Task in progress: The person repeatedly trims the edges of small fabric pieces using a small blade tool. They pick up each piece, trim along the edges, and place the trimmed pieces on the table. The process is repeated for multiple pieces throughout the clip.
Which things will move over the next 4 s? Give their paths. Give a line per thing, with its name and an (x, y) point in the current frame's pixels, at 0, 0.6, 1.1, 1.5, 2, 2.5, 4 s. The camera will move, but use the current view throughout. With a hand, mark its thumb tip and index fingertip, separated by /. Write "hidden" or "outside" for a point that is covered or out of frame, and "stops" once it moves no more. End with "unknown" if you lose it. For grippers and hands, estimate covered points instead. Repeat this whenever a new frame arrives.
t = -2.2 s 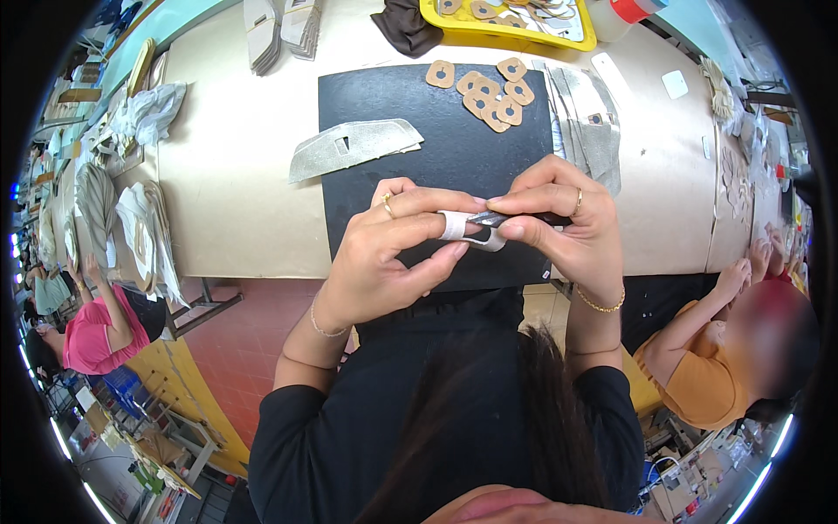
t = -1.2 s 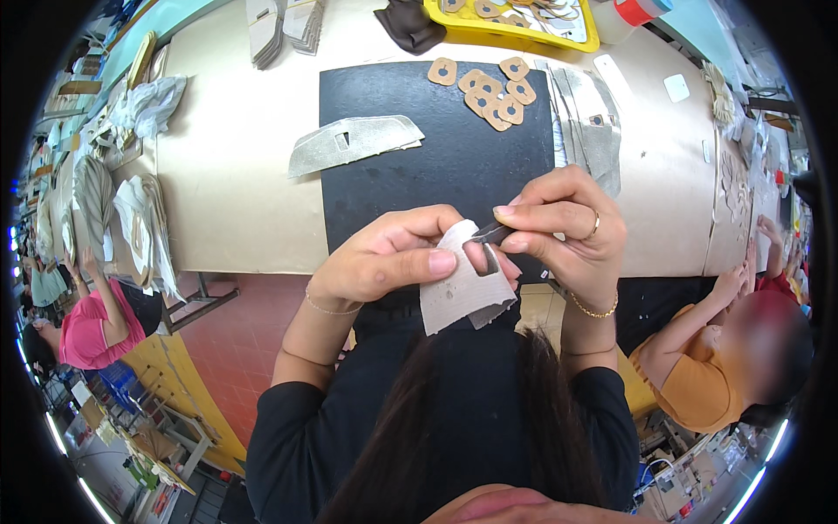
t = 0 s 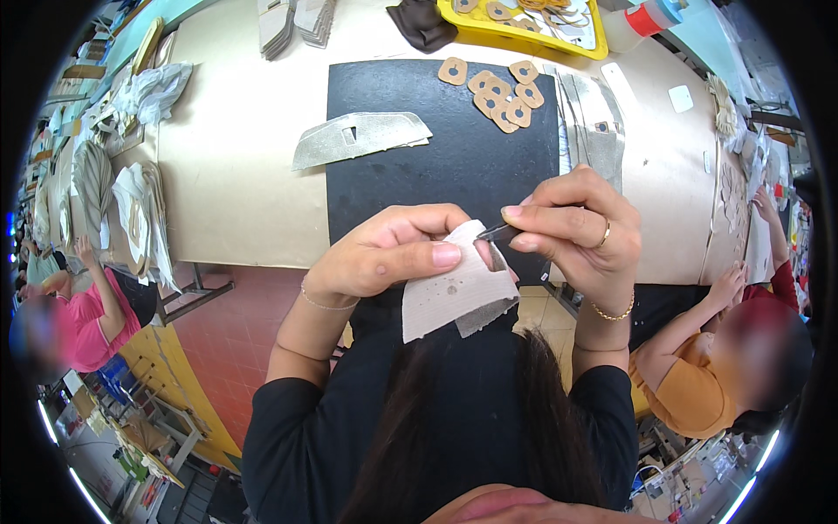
purple-handled thread snips: (504, 231) (501, 243) (550, 75) (547, 67) (494, 163) (525, 187) (518, 210)
silver fabric piece with cutout: (465, 275) (461, 281) (471, 218) (457, 207) (471, 281) (458, 282) (459, 225)
tan patch with keyhole: (524, 72) (524, 72) (524, 72) (531, 66) (476, 182) (469, 195) (469, 195)
left hand: (454, 250)/(488, 259) (461, 260)/(485, 272) (459, 228)/(467, 200) (447, 225)/(445, 166) (459, 278)/(477, 265) (448, 279)/(462, 269) (443, 229)/(445, 212)
right hand: (508, 249)/(510, 212) (508, 257)/(507, 229) (521, 77)/(536, 59) (522, 61)/(533, 56) (475, 172)/(485, 171) (491, 187)/(503, 182) (488, 224)/(495, 215)

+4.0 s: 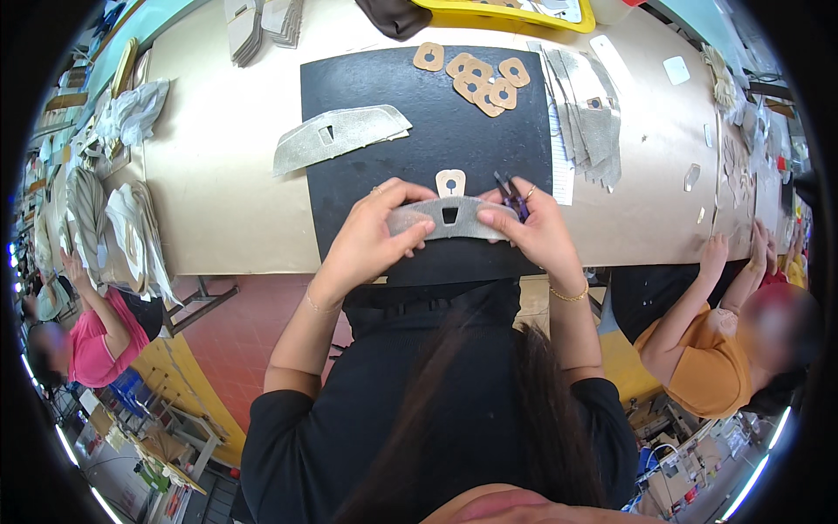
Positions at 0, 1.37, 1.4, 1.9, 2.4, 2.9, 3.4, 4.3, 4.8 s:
purple-handled thread snips: (511, 196) (504, 175) (504, 175) (495, 169) (491, 166) (533, 181) (626, 164) (534, 270) (488, 201)
silver fabric piece with cutout: (449, 217) (451, 196) (451, 196) (450, 189) (453, 187) (464, 173) (586, 99) stops
silver fabric piece with cutout: (334, 135) (334, 135) (334, 135) (334, 135) (334, 135) (334, 135) (331, 132) (414, 204) (432, 209)
tan patch with keyhole: (450, 183) (450, 183) (450, 183) (450, 183) (450, 183) (468, 174) (584, 94) stops
left hand: (432, 223)/(433, 205) (428, 198)/(424, 180) (429, 197)/(424, 180) (432, 191)/(426, 168) (425, 220)/(447, 198) (384, 192)/(406, 167) (321, 146)/(301, 136) (414, 200)/(415, 163) (426, 220)/(433, 204)
right hand: (480, 214)/(487, 203) (479, 188)/(489, 176) (479, 188)/(489, 176) (478, 182)/(488, 169) (477, 181)/(487, 169) (509, 174)/(516, 163) (604, 144)/(609, 138) (447, 287)/(510, 266) (467, 215)/(482, 176)

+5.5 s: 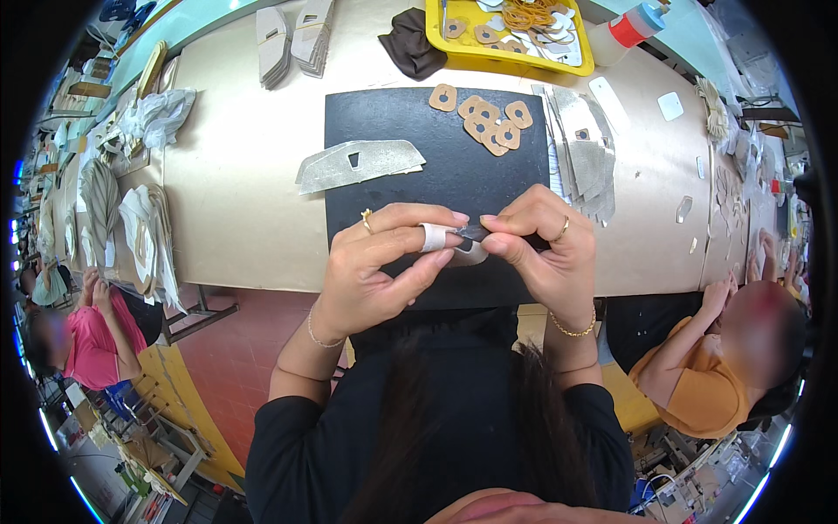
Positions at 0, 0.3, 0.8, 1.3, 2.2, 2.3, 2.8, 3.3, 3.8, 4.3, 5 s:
purple-handled thread snips: (482, 234) (479, 237) (485, 226) (484, 235) (480, 231) (480, 229) (507, 190) (535, 109) (549, 108) (475, 199) (505, 235)
silver fabric piece with cutout: (454, 244) (455, 246) (462, 248) (442, 242) (444, 243) (444, 242) (447, 231) (444, 206) (459, 253) (460, 303) (451, 268)
tan patch with keyhole: (519, 114) (519, 114) (519, 114) (519, 114) (519, 114) (519, 114) (519, 114) (517, 113) (530, 118) (450, 209) (452, 207)
left hand: (441, 252)/(451, 241) (443, 258)/(453, 247) (447, 260)/(454, 246) (445, 246)/(449, 240) (446, 236)/(457, 230) (447, 237)/(457, 231) (442, 222)/(450, 217) (421, 224)/(418, 186) (433, 254)/(448, 230) (447, 301)/(465, 287) (431, 267)/(443, 251)
right hand: (478, 245)/(487, 227) (476, 250)/(486, 228) (483, 241)/(495, 223) (475, 256)/(492, 226) (474, 242)/(493, 223) (475, 242)/(493, 223) (505, 197)/(518, 186) (514, 117)/(526, 101) (529, 110)/(536, 104) (458, 200)/(466, 192) (477, 257)/(484, 229)

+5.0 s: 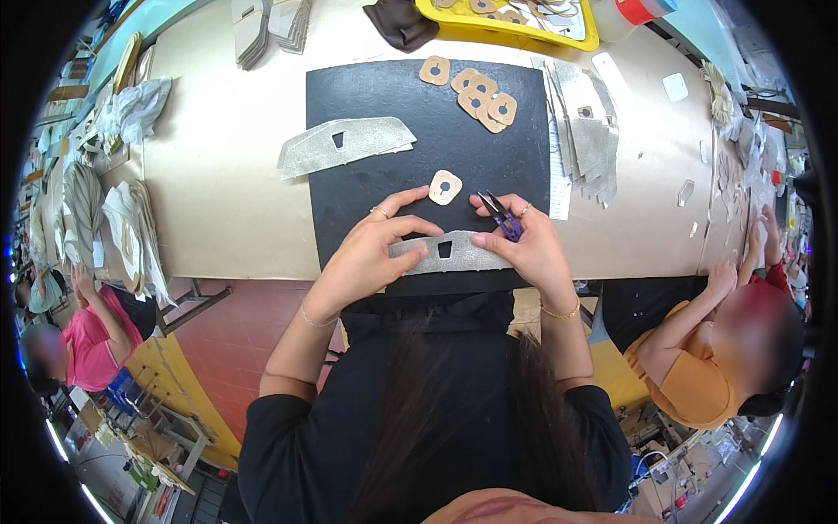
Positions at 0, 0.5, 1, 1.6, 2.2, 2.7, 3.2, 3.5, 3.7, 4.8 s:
purple-handled thread snips: (501, 216) (497, 207) (499, 204) (503, 180) (497, 178) (495, 177) (492, 177) (491, 177) (490, 175) (618, 173)
silver fabric piece with cutout: (445, 252) (445, 254) (444, 234) (447, 191) (445, 190) (444, 191) (444, 191) (446, 189) (449, 189) (585, 129)
silver fabric piece with cutout: (342, 141) (342, 141) (342, 141) (342, 141) (342, 141) (342, 141) (342, 141) (342, 141) (342, 141) (296, 111)
tan patch with keyhole: (445, 187) (444, 189) (445, 188) (445, 188) (445, 188) (445, 188) (445, 188) (445, 188) (445, 188) (585, 126)
left hand: (424, 252)/(436, 233) (425, 263)/(433, 247) (420, 233)/(425, 215) (423, 194)/(415, 169) (421, 194)/(415, 171) (422, 195)/(414, 172) (412, 198)/(412, 170) (423, 217)/(444, 198) (428, 225)/(445, 202) (288, 126)/(297, 128)
right hand: (473, 239)/(480, 209) (469, 230)/(475, 202) (473, 225)/(482, 202) (475, 193)/(489, 189) (473, 192)/(490, 186) (474, 192)/(489, 185) (472, 191)/(491, 182) (471, 189)/(490, 180) (474, 189)/(486, 183) (596, 155)/(612, 158)

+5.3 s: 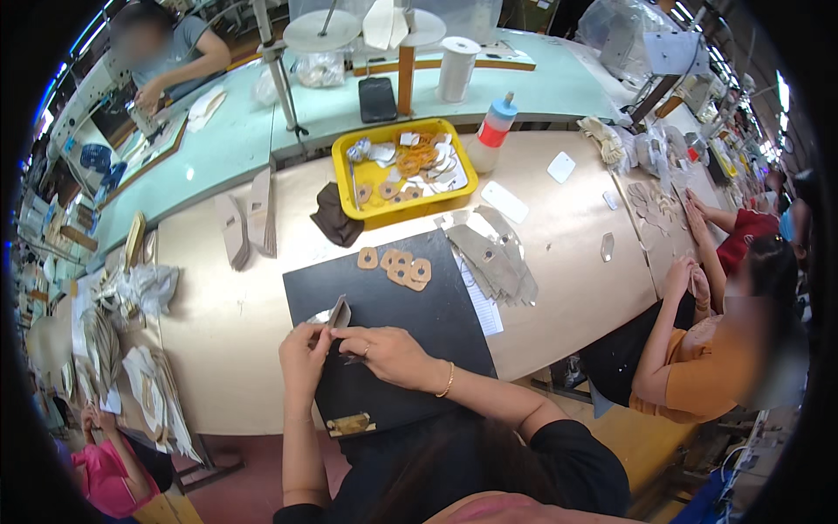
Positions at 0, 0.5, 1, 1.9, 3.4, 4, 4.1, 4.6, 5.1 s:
purple-handled thread snips: (354, 358) (356, 349) (403, 321) (410, 343) (445, 320) (456, 333) (455, 332) (445, 320) (416, 343)
silver fabric piece with cutout: (339, 313) (246, 319) (327, 330) (368, 338) (375, 338) (378, 348) (378, 348) (391, 342) (389, 363)
left hand: (326, 329)/(324, 330) (229, 326)/(237, 323) (305, 325)/(300, 307) (371, 362)/(360, 323) (370, 358)/(374, 352) (371, 365)/(376, 368) (373, 365)/(376, 368) (388, 355)/(383, 343) (386, 372)/(378, 376)
right hand: (359, 355)/(349, 346) (361, 352)/(350, 342) (386, 323)/(393, 301) (399, 359)/(398, 330) (437, 325)/(406, 324) (411, 366)/(416, 352) (411, 365)/(416, 351) (453, 306)/(420, 304) (410, 357)/(398, 326)

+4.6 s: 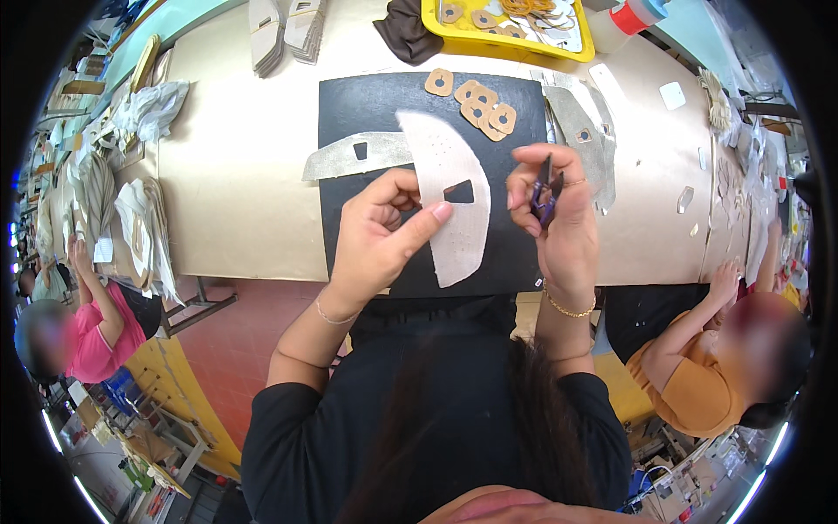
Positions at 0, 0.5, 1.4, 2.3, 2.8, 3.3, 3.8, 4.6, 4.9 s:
purple-handled thread snips: (545, 194) (484, 207) (484, 221) (531, 172) (516, 123) (539, 140) (464, 190) (508, 199) (506, 195)
silver fabric piece with cutout: (453, 195) (443, 224) (453, 232) (442, 194) (404, 206) (410, 209) (442, 279) (453, 212) (453, 210)
tan patch with keyhole: (503, 118) (503, 118) (503, 118) (503, 118) (502, 120) (512, 144) (451, 207) stops
left hand: (443, 212)/(440, 193) (435, 235)/(422, 238) (437, 237)/(439, 224) (419, 227)/(413, 222) (403, 217)/(423, 176) (398, 220)/(395, 182) (438, 276)/(445, 265) (436, 213)/(433, 193) (439, 210)/(433, 189)
right hand: (570, 181)/(512, 159) (469, 222)/(469, 177) (479, 238)/(477, 196) (510, 189)/(518, 152) (502, 125)/(518, 112) (509, 144)/(518, 121) (445, 197)/(450, 181) (480, 209)/(491, 196) (481, 206)/(492, 195)

